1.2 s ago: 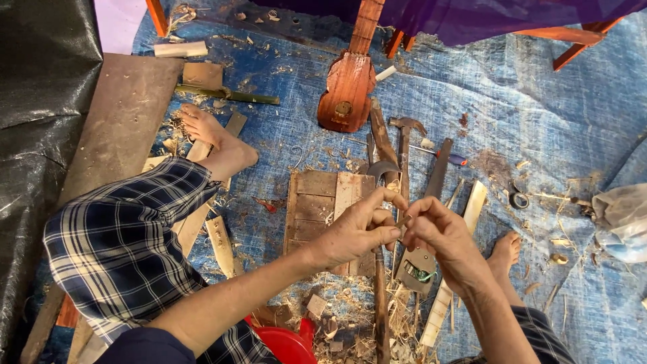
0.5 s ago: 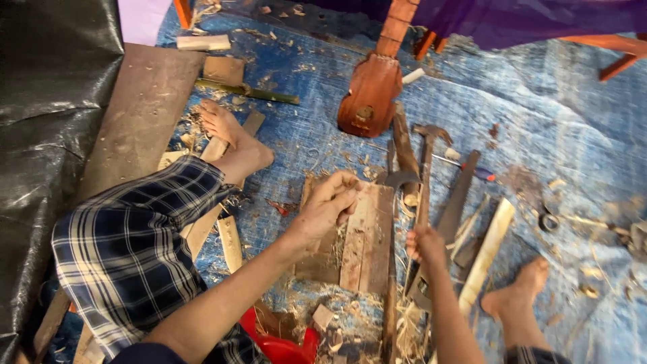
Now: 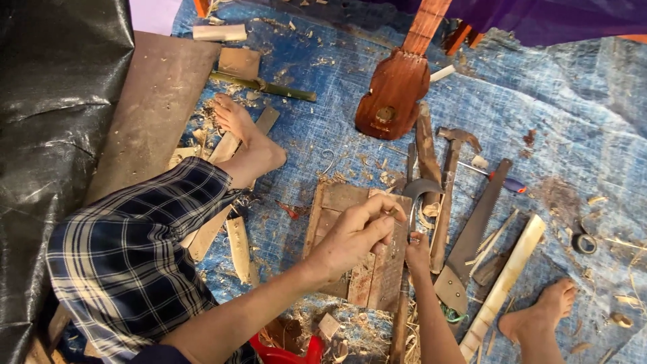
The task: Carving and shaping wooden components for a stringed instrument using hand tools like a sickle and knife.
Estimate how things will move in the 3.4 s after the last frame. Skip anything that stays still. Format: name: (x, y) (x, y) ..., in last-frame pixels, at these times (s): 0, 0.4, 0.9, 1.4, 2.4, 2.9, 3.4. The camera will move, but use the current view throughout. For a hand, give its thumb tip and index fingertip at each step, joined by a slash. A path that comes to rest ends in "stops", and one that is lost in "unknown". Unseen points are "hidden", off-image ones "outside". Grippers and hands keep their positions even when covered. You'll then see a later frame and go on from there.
hooked sickle with long wooden handle: (405, 275) (434, 285) hidden outside outside outside outside
left hand: (391, 220)/(401, 217) (382, 216)/(397, 208) (398, 258)/(410, 251) (428, 330)/(434, 338) outside/(431, 350) outside/(419, 352) (422, 340)/(401, 351)
right hand: (410, 242)/(410, 236) (472, 224)/(467, 239) (533, 274)/(483, 224) outside/(473, 308) outside/(439, 307) outside/(433, 307) outside/(421, 310)

